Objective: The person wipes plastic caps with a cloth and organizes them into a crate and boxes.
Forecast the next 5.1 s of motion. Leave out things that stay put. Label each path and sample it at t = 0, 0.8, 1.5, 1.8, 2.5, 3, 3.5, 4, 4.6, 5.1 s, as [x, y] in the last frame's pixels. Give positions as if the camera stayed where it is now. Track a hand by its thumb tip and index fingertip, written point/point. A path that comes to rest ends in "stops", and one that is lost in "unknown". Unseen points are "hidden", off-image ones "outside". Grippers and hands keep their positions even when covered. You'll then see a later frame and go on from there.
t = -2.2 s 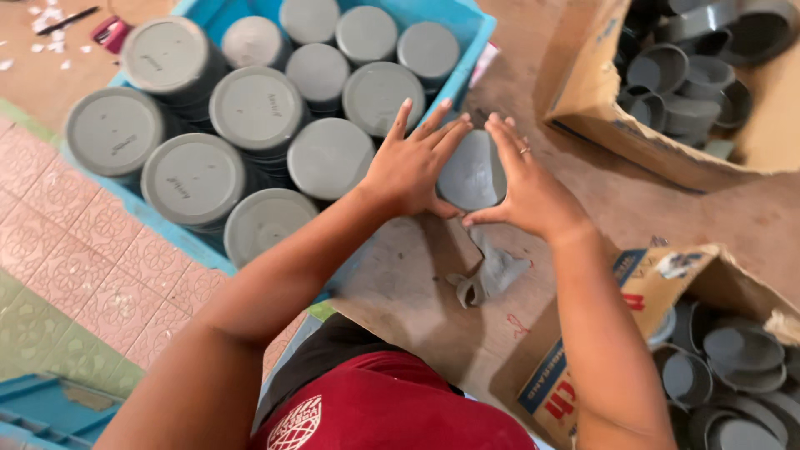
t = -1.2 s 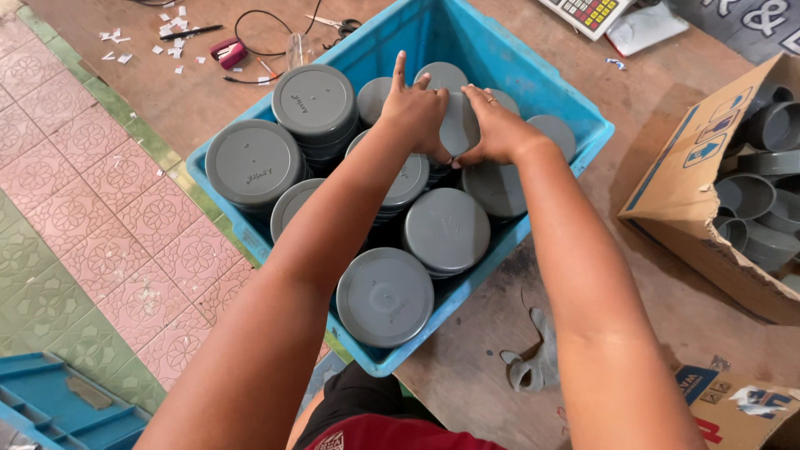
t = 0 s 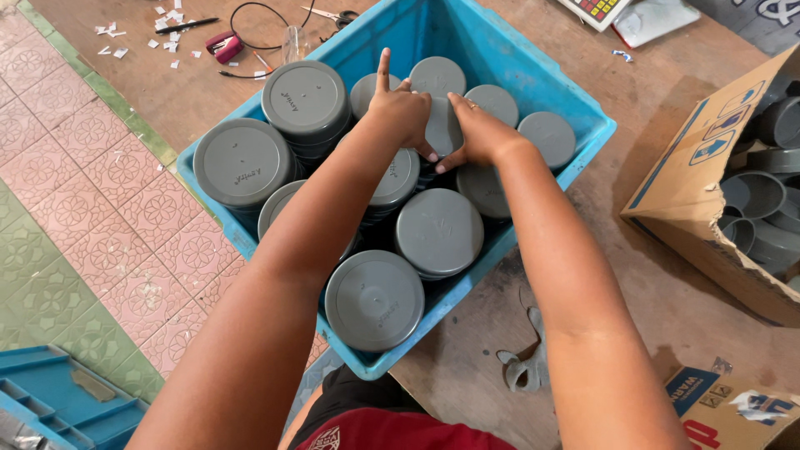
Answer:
left hand: [441, 159]/[421, 106] [447, 161]/[438, 79] [481, 167]/[475, 84] [542, 199]/[563, 112] [587, 390]/[655, 362] [532, 406]/[581, 375] [519, 399]/[575, 373] outside/[713, 435] outside outside
right hand: [438, 173]/[452, 92] [453, 174]/[467, 94] [480, 173]/[498, 96] [546, 205]/[579, 125] [588, 403]/[653, 365] [534, 412]/[586, 379] [528, 416]/[578, 385] outside/[689, 434] outside outside

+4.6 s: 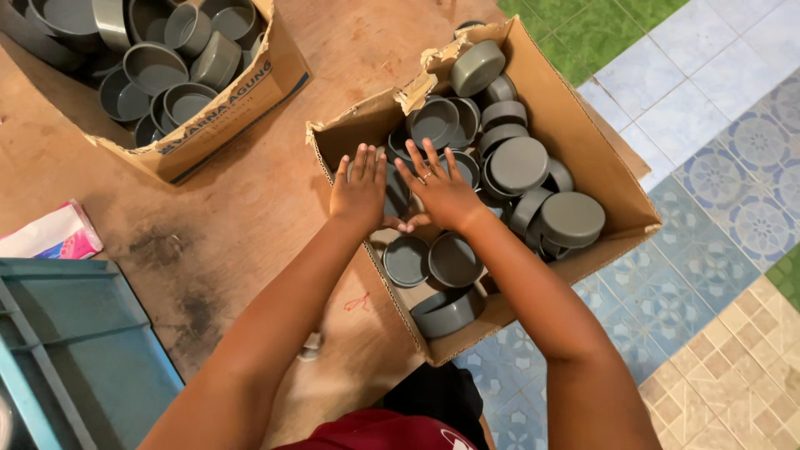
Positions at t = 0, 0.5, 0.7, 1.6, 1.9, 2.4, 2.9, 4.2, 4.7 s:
dark gray plastic cap: [391, 190] [393, 190] [391, 197] [385, 197] [395, 196] [411, 171] [275, 229] [254, 354] [259, 346]
gray cloth rag: [309, 342] [309, 342] [309, 342] [309, 342] [309, 342] [309, 342] [309, 342] [296, 317] [300, 326]
left hand: [405, 233]/[382, 158] [384, 191]/[376, 159] [375, 199]/[375, 163] [361, 217]/[372, 165] [382, 191]/[384, 162] [400, 218]/[398, 127] [285, 283]/[232, 203] [277, 385]/[224, 350] [275, 377]/[227, 344]
right hand: [410, 227]/[398, 162] [407, 218]/[400, 161] [404, 225]/[392, 169] [399, 227]/[391, 167] [403, 230]/[398, 168] [416, 217]/[402, 147] [307, 273]/[258, 211] [295, 336]/[280, 316] [312, 329]/[285, 321]

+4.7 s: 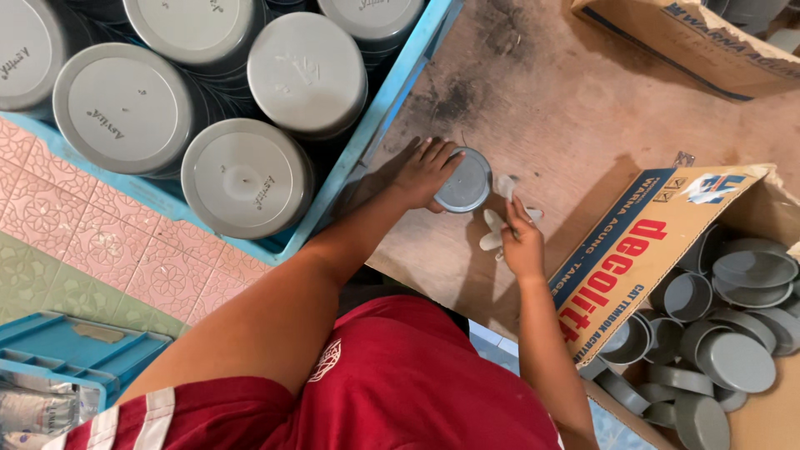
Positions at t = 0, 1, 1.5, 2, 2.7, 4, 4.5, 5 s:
gray cloth rag: [508, 217] [488, 213] [489, 209] [485, 216] [480, 212] [481, 219] stops
left hand: [440, 209]/[463, 154] [450, 215]/[458, 154] [448, 212]/[459, 153] [446, 210]/[460, 152] [449, 215]/[460, 153] [449, 219]/[453, 149] [454, 191]/[479, 151] [439, 212]/[477, 150]
right hand: [504, 227]/[506, 201] [450, 195]/[470, 164] [448, 194]/[469, 165] [442, 205]/[461, 173] [448, 196]/[463, 167] [446, 213]/[461, 185] [440, 213]/[457, 184] [436, 222]/[453, 192]

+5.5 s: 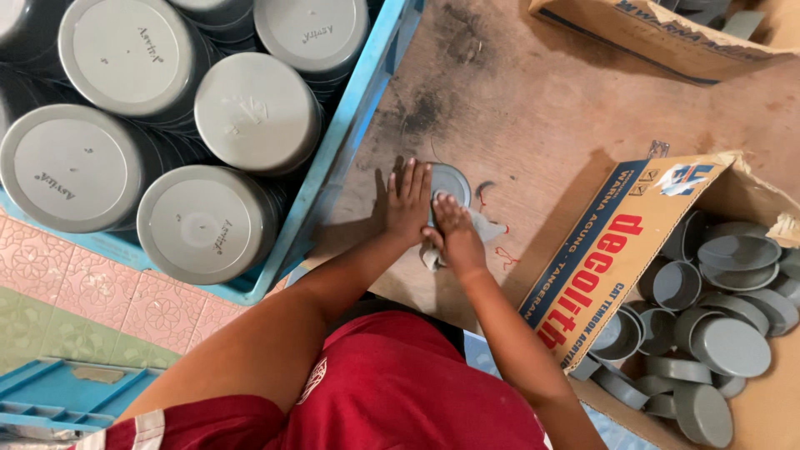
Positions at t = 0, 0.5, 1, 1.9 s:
left hand: [427, 201]/[430, 166] [421, 226]/[450, 157] [415, 222]/[452, 157] [418, 214]/[447, 149]
right hand: [424, 231]/[435, 200] [426, 231]/[440, 197] [425, 229]/[440, 195] [430, 213]/[446, 183]

